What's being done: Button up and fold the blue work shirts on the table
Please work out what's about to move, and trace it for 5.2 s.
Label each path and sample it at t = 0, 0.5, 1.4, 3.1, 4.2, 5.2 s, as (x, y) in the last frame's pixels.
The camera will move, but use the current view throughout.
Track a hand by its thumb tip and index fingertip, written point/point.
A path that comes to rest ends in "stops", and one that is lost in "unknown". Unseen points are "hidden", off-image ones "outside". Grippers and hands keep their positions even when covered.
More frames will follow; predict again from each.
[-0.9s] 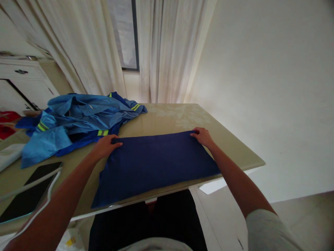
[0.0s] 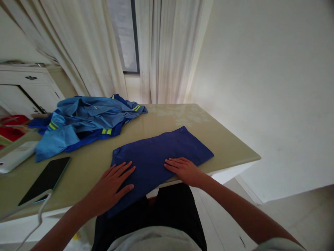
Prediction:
navy blue work shirt: (156, 160) (200, 139) (202, 117) stops
light blue work shirt with thin yellow chest stripe: (83, 120) (83, 120) (83, 120) (159, 152) (149, 168) (155, 168)
left hand: (131, 186)/(136, 168) (138, 174)/(143, 160) (139, 145)/(139, 139) (119, 138)/(117, 141) (126, 118)/(125, 116) (147, 120)/(145, 116)
right hand: (175, 170)/(164, 165) (177, 154)/(180, 144) (183, 123)/(180, 122) (183, 119)/(182, 119) (179, 132)/(179, 133) (180, 127)/(181, 124)

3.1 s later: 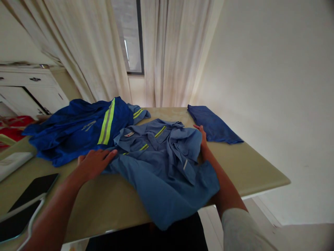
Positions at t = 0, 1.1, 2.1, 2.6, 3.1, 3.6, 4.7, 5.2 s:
light blue work shirt with thin yellow chest stripe: (162, 164) (149, 181) (157, 182) (158, 181) (158, 182) (159, 183) (159, 176) (159, 175)
left hand: (115, 151)/(114, 153) (125, 126)/(124, 123) (149, 127)/(147, 122) (146, 130)/(151, 125) (142, 129)/(144, 127) (138, 124)/(140, 123) (150, 122)/(154, 116) (146, 116)/(147, 117)
right hand: (190, 127)/(188, 127) (184, 143)/(185, 143) (186, 136)/(187, 132) (189, 139)/(187, 138) (189, 138)/(187, 138) (189, 138)/(187, 138) (177, 125)/(177, 123) (172, 121)/(171, 123)

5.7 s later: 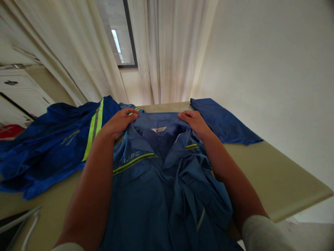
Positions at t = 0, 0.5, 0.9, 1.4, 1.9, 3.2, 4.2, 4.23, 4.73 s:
light blue work shirt with thin yellow chest stripe: (163, 187) (162, 186) (163, 187) (162, 187) (163, 187) (164, 188) (164, 203) stops
left hand: (140, 116)/(139, 113) (141, 116)/(142, 116) (143, 131)/(145, 125) (140, 122)/(141, 120) (139, 117)/(139, 116) (143, 134)/(144, 132) (95, 164)/(99, 162) (94, 169)/(98, 166) (101, 180)/(100, 173)
right hand: (177, 115)/(178, 118) (182, 111)/(183, 112) (180, 117)/(179, 116) (182, 117)/(181, 118) (178, 127)/(175, 126) (163, 137)/(161, 128) (159, 145)/(157, 141) stops

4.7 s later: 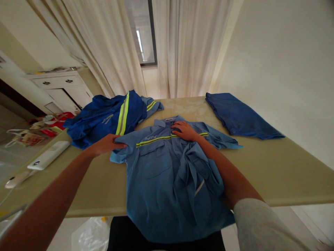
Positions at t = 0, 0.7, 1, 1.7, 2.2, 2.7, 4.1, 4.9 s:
light blue work shirt with thin yellow chest stripe: (172, 174) (165, 167) (161, 166) (159, 154) (163, 165) (167, 164) (168, 169) (169, 173)
left hand: (128, 147)/(127, 145) (110, 127)/(107, 123) (136, 121)/(138, 120) unknown
right hand: (172, 132)/(170, 128) (174, 125)/(174, 123) (175, 127)/(173, 126) (161, 165)/(159, 152) unknown

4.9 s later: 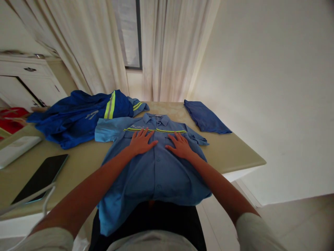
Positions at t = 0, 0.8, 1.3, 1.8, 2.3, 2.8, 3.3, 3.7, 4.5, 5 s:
light blue work shirt with thin yellow chest stripe: (155, 162) (155, 159) (154, 160) (157, 157) (158, 152) stops
left hand: (157, 142)/(154, 131) (156, 137)/(154, 129) (153, 133)/(151, 128) (156, 123)/(152, 118) (153, 118)/(154, 118) (157, 127)/(158, 127) (156, 126)/(157, 126) (158, 126)/(158, 125) (160, 130)/(160, 134) (116, 198)/(123, 170)
right hand: (166, 146)/(169, 135) (167, 135)/(169, 128) (164, 134)/(168, 126) (165, 124)/(168, 119) (166, 118)/(169, 114) (159, 129)/(159, 129) (158, 128)/(159, 130) (159, 127)/(162, 128) (159, 144)/(160, 142) (159, 140)/(159, 140)

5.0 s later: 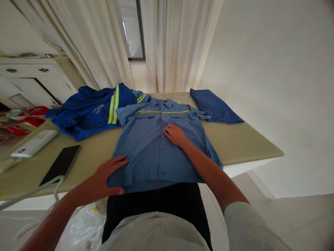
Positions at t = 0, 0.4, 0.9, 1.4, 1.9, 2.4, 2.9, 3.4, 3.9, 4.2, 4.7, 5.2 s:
left hand: (123, 183)/(129, 160) (112, 181)/(111, 186) (166, 127)/(165, 132) (165, 127)/(166, 129) (166, 127)/(164, 135) (170, 144)/(164, 145) (171, 141)/(168, 143) (177, 144)/(176, 142) (173, 158)/(174, 148) (176, 168)/(178, 153) (120, 115)/(117, 116) (127, 110)/(122, 111)
right hand: (163, 131)/(163, 132) (165, 132)/(165, 133) (166, 132)/(166, 132) (166, 131)/(167, 132) (167, 128)/(169, 130) (165, 152)/(166, 151) (167, 147)/(167, 149) (174, 150)/(176, 142) (189, 161)/(182, 159) (183, 179)/(177, 178) (184, 161)/(182, 153) (180, 158)/(178, 148)

